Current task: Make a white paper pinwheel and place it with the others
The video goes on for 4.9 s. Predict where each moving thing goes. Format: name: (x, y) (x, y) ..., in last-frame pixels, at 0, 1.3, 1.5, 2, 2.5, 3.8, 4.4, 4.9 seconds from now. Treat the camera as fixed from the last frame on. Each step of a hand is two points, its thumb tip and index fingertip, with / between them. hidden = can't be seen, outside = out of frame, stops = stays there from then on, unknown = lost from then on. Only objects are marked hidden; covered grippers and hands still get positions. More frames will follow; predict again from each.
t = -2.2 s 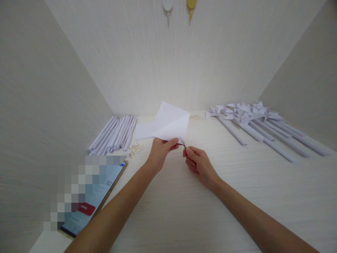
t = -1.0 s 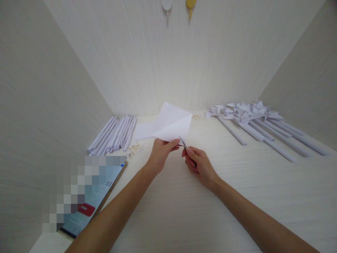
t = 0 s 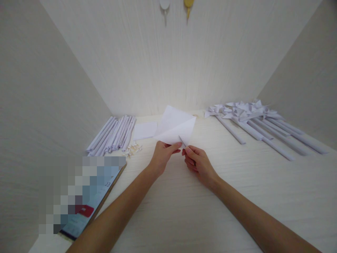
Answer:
left hand: (184, 144)/(183, 141) (177, 136)/(174, 128) (178, 137)/(175, 129) (178, 137)/(174, 129) (178, 137)/(174, 129) (179, 139)/(176, 130) stops

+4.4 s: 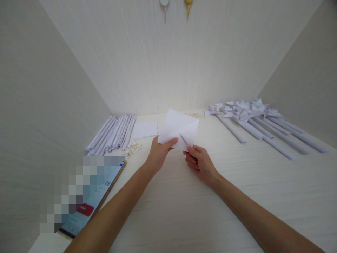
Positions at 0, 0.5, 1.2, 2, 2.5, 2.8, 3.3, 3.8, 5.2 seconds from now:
creased white paper square: (179, 129) (179, 129) (171, 138) (164, 117) (166, 117) (169, 121) stops
small thread snips: (187, 146) (188, 146) (182, 149) (186, 147) stops
left hand: (179, 138)/(176, 130) (180, 138)/(176, 130) (166, 144)/(166, 141) (167, 128)/(165, 132) (173, 131)/(171, 131) (176, 133)/(174, 133) stops
right hand: (186, 145)/(186, 153) (185, 145)/(186, 154) (181, 150)/(184, 159) (185, 146)/(182, 154) stops

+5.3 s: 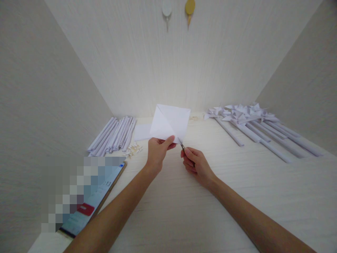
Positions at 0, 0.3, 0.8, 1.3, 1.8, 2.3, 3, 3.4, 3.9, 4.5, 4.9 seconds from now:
creased white paper square: (170, 123) (171, 123) (170, 123) (171, 125) (173, 127) (174, 127) (174, 128) (176, 128) (177, 130) stops

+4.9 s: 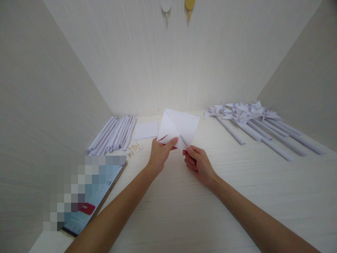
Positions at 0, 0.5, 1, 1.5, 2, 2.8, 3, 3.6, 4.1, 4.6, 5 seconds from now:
creased white paper square: (178, 129) (179, 129) (180, 130) (180, 130) (179, 131) (163, 131) (173, 136) (167, 138) (158, 137) (164, 137) (165, 136)
small thread snips: (187, 146) (187, 146) (187, 146) (187, 146) (187, 146) (188, 145) (194, 145) (191, 145) stops
left hand: (180, 138)/(177, 134) (181, 138)/(178, 135) (181, 139)/(178, 136) (181, 139)/(179, 137) (182, 140)/(179, 136) (166, 138)/(162, 135) (174, 145)/(171, 139) (176, 146)/(172, 141) (171, 144)/(170, 142) (175, 146)/(174, 143) (177, 146)/(175, 145)
right hand: (185, 146)/(185, 155) (185, 146)/(186, 154) (185, 146)/(185, 154) (186, 146)/(185, 154) (185, 146)/(186, 155) (185, 147)/(187, 153) (181, 149)/(189, 152) (180, 149)/(185, 156) (176, 152)/(180, 158) (176, 153)/(178, 152) (175, 153)/(178, 154)

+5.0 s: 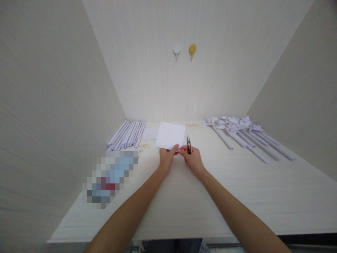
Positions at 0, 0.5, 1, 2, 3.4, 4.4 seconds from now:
creased white paper square: (171, 136) (171, 136) (172, 137) (173, 140) (162, 138) (161, 138)
small thread snips: (189, 145) (189, 145) (190, 144) (191, 145) (178, 152) (178, 152)
left hand: (180, 144)/(178, 144) (180, 144)/(178, 143) (180, 145)/(178, 142) (181, 146)/(177, 142) (171, 140)/(170, 141) (170, 140)/(170, 142)

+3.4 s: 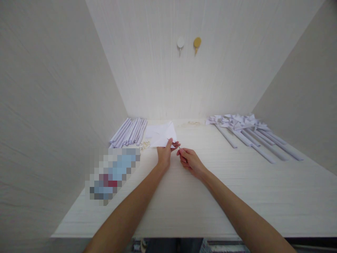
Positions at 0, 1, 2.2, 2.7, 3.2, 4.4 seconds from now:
creased white paper square: (164, 136) (163, 136) (163, 136) (174, 136) (175, 136) (179, 138)
small thread snips: (180, 150) (180, 150) (180, 150) (189, 145) (189, 144) (204, 140)
left hand: (173, 138)/(173, 139) (173, 138)/(173, 140) (172, 137)/(170, 139) (182, 142)/(180, 142) (182, 144)/(180, 139) (184, 146)/(181, 143)
right hand: (178, 148)/(179, 155) (178, 148)/(178, 155) (178, 149)/(179, 154) (182, 145)/(186, 150) (181, 148)/(188, 153) (194, 139)/(197, 144)

